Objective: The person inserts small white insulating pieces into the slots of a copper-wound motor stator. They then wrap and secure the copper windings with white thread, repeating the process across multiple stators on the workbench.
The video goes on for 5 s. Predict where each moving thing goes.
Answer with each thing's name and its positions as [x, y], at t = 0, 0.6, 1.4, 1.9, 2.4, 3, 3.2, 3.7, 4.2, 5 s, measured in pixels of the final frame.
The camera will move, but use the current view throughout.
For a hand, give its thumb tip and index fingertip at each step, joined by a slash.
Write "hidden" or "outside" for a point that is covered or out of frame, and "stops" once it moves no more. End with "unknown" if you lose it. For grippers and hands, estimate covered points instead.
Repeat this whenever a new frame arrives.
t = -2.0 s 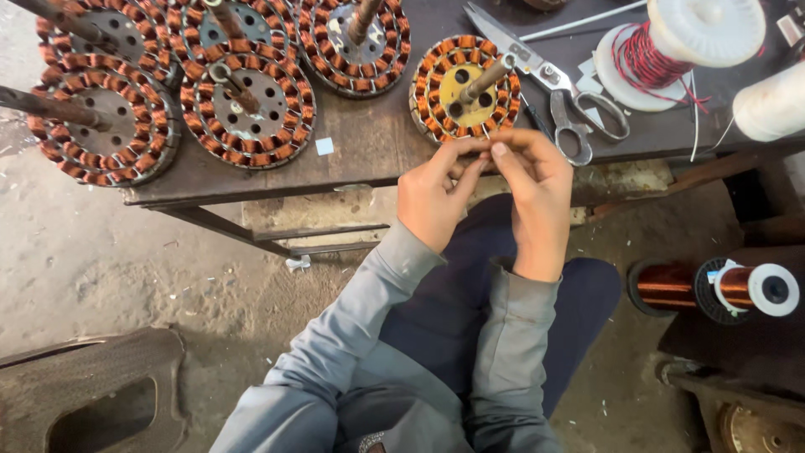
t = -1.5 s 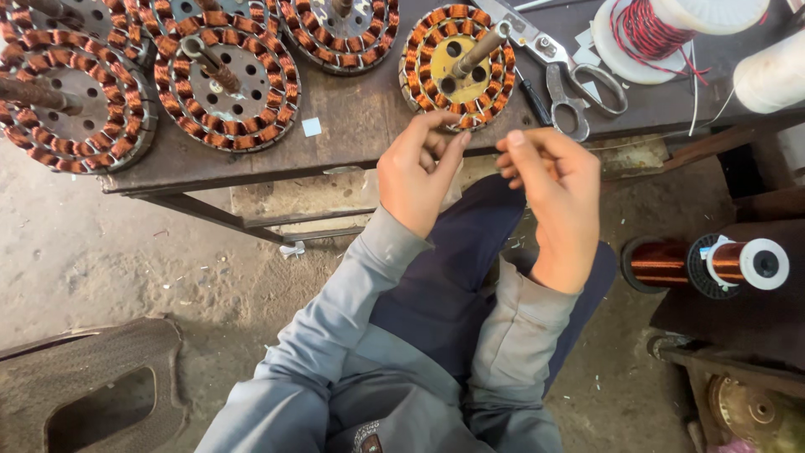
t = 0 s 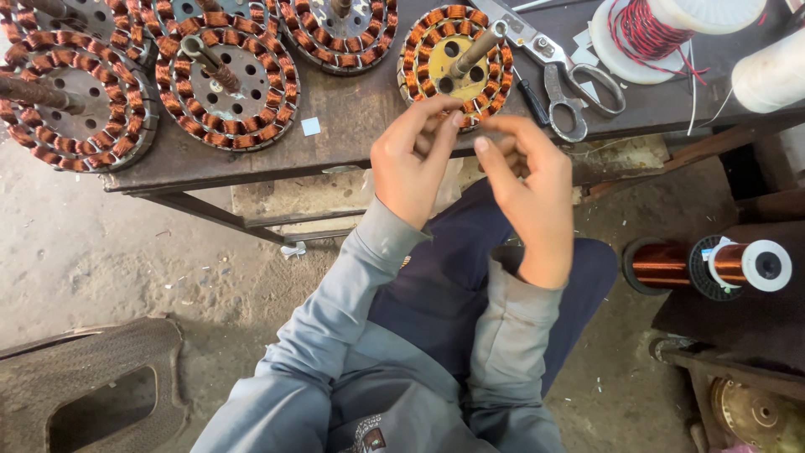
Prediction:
copper-wound stator with yellow center: [457, 68] [460, 71] [460, 62] [440, 66] [447, 61] [458, 62] [460, 71] [461, 104] stops
left hand: [456, 120]/[452, 104] [439, 86]/[443, 73] [462, 148]/[470, 136] [455, 147]/[462, 137] [449, 140]/[454, 134] [459, 143]/[467, 124] [458, 142]/[463, 128] [428, 170]/[427, 164] [394, 188]/[398, 180] [390, 167]/[393, 148]
right hand: [482, 142]/[485, 126] [456, 143]/[460, 138] [488, 159]/[508, 137] [477, 154]/[483, 149] [461, 152]/[462, 154] [471, 138]/[466, 145] [476, 134]/[469, 144] [618, 137]/[603, 159] [605, 190]/[593, 197] [592, 184]/[581, 191]

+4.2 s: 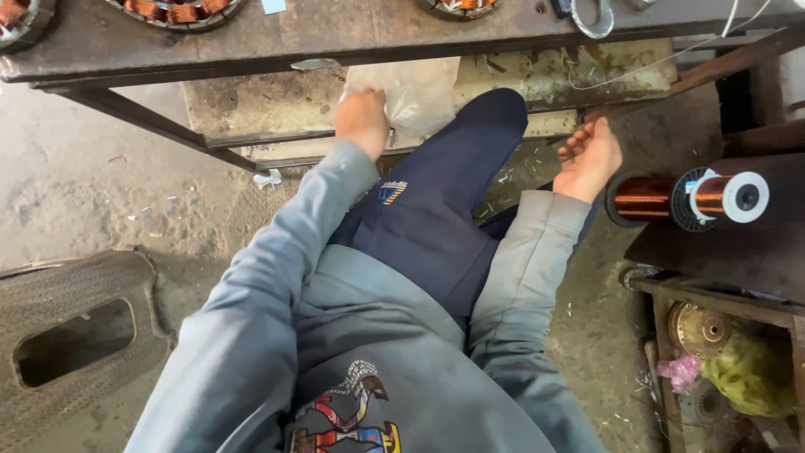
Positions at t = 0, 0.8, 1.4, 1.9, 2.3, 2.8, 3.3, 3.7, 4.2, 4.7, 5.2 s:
copper-wound stator with yellow center: [460, 5] [460, 5] [460, 5] [460, 5] [460, 5] [460, 5] [460, 5] [460, 5] [460, 5] outside outside
small white insulating paper piece: hidden hidden hidden [372, 97] [388, 126] [370, 128] [389, 133] [406, 103] [431, 60] [462, 9] hidden
left hand: [375, 113]/[380, 105] [372, 91]/[375, 68] [378, 92]/[371, 80] [366, 108]/[367, 83] [378, 132]/[387, 108] [360, 130]/[366, 112] [376, 128]/[376, 117] [403, 132]/[396, 125] [414, 135]/[427, 105] outside outside
right hand: [606, 119]/[592, 127] [593, 112]/[579, 121] [582, 115]/[571, 127] [469, 112]/[476, 100] [387, 140]/[396, 118] [370, 133]/[380, 114] [387, 133]/[395, 129] [411, 136]/[418, 137] [457, 132]/[439, 136] [457, 26]/[470, 32] outside

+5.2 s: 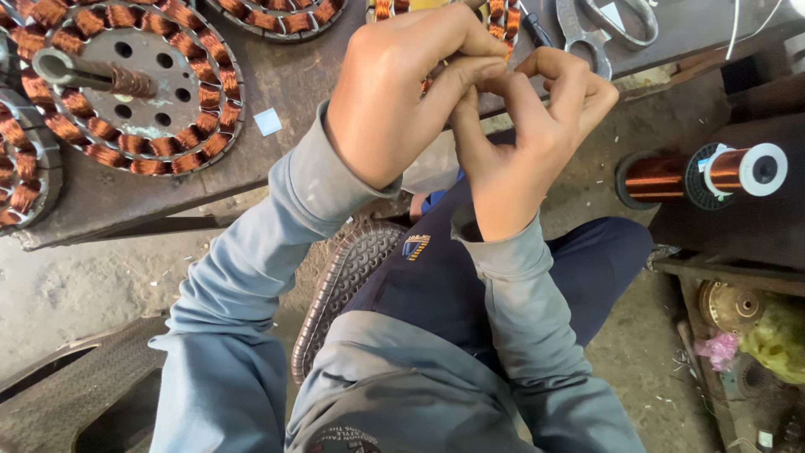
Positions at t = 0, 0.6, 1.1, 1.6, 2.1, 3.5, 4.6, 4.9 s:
copper-wound stator with yellow center: [453, 15] [437, 4] [465, 24] [446, 24] [440, 21] [458, 29] [458, 16] [453, 18]
small white insulating paper piece: hidden hidden [465, 69] [461, 71] [444, 63] [477, 71] [465, 52] [471, 56]
left hand: [479, 60]/[480, 53] [493, 65]/[481, 55] [461, 36]/[453, 23] [421, 55]/[421, 31] [419, 68]/[426, 46] [435, 90]/[460, 78] [454, 47]/[449, 37] [454, 55]/[450, 44]
right hand: [464, 87]/[484, 83] [469, 88]/[487, 84] [464, 72]/[479, 76] [466, 67]/[477, 74] [456, 85]/[462, 90] [542, 110]/[555, 75] [506, 117]/[526, 43] [492, 78]/[520, 40]

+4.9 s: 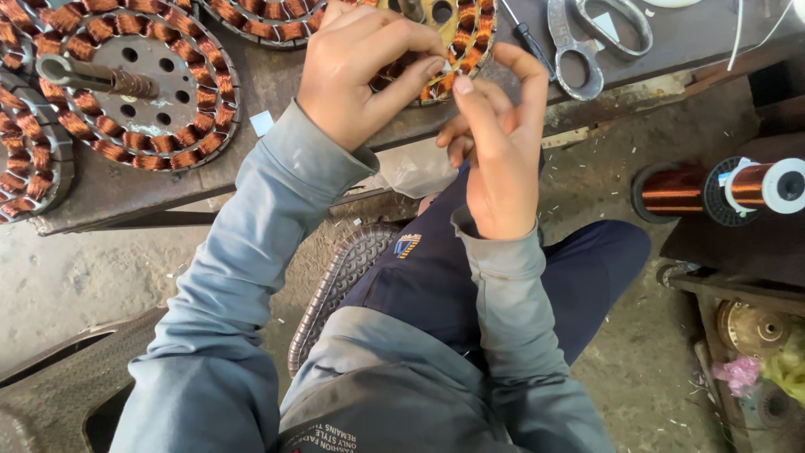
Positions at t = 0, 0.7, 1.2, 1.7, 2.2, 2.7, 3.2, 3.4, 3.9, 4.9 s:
copper-wound stator with yellow center: [430, 31] [431, 27] [420, 30] [412, 19] outside [410, 35] [410, 51] [408, 45] [411, 29] [409, 20]
small white insulating paper piece: [445, 67] [454, 67] [442, 65] [428, 63] [414, 61] [422, 63] [430, 64] [425, 61] hidden hidden
left hand: [430, 66]/[425, 56] [426, 70]/[426, 55] [424, 65]/[413, 52] [408, 63]/[400, 46] [402, 52]/[396, 43] [399, 63]/[410, 38] [406, 67]/[410, 51] [405, 63]/[407, 49] [409, 60]/[396, 53] [408, 56]/[402, 44]
right hand: [467, 88]/[499, 51] [444, 76]/[494, 45] [462, 97]/[512, 72] [534, 151]/[562, 136] [533, 164]/[560, 152] [471, 178]/[489, 167] [473, 173]/[486, 165] [477, 158]/[490, 152] [414, 79]/[416, 69] [417, 66]/[428, 50]

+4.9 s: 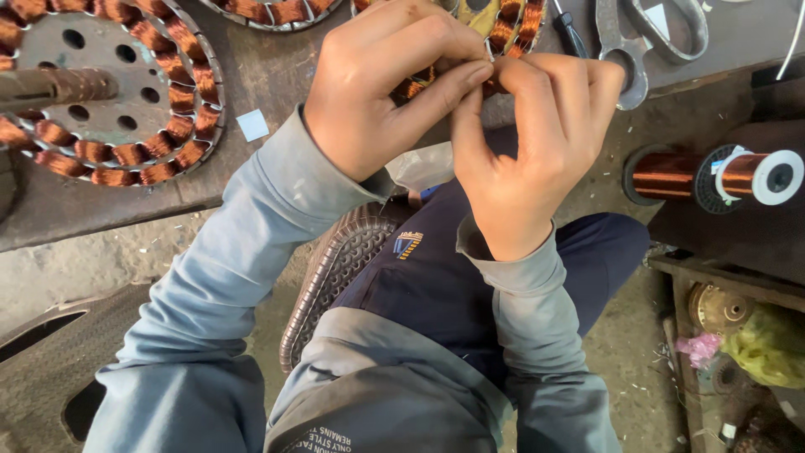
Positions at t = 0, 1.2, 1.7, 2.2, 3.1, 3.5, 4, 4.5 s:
copper-wound stator with yellow center: [475, 23] outside outside outside outside outside outside outside
left hand: [468, 73]/[467, 59] [506, 89]/[509, 47] [514, 68]/[500, 46] [508, 52]/[506, 34] [504, 101]/[549, 51] [498, 95]/[535, 53] [460, 86]/[511, 54] [484, 44]/[493, 6]
right hand: [472, 79]/[495, 66] [471, 119]/[477, 87] [467, 119]/[474, 88] [465, 112]/[476, 83] [456, 104]/[471, 79] [492, 110]/[514, 87] [504, 72]/[520, 61] [525, 73]/[569, 21]

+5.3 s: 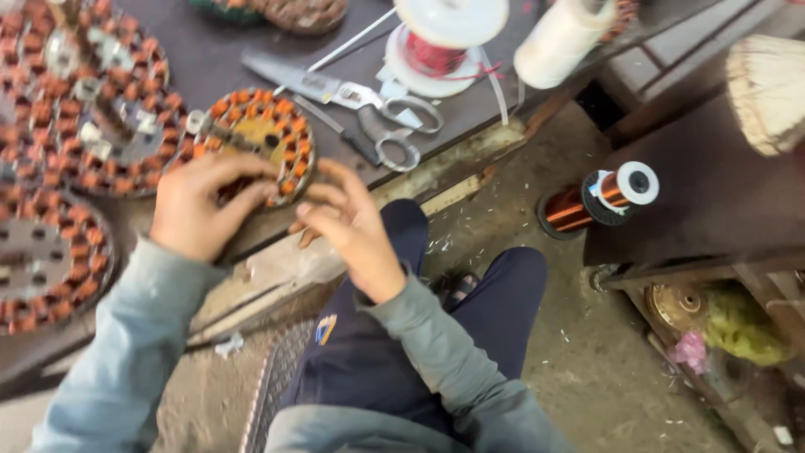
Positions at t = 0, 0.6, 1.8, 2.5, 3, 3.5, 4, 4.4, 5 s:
copper-wound stator with yellow center: [255, 145] [259, 155] [254, 148] [257, 149] [255, 150] [249, 151] [239, 153] [217, 172] [226, 167]
left hand: [269, 189]/[267, 171] [273, 192]/[272, 180] [269, 183]/[271, 174] [270, 184]/[271, 174] [267, 186]/[265, 177] [270, 188]/[264, 175] [264, 192]/[258, 180] [265, 197]/[255, 176] [259, 200]/[250, 184]
right hand: [310, 209]/[316, 161] [293, 196]/[319, 174] [288, 181]/[316, 162] [289, 178]/[317, 162] [289, 178]/[317, 162] [296, 176]/[313, 164] [291, 185]/[300, 168] [253, 208]/[248, 188] [286, 188]/[292, 175]

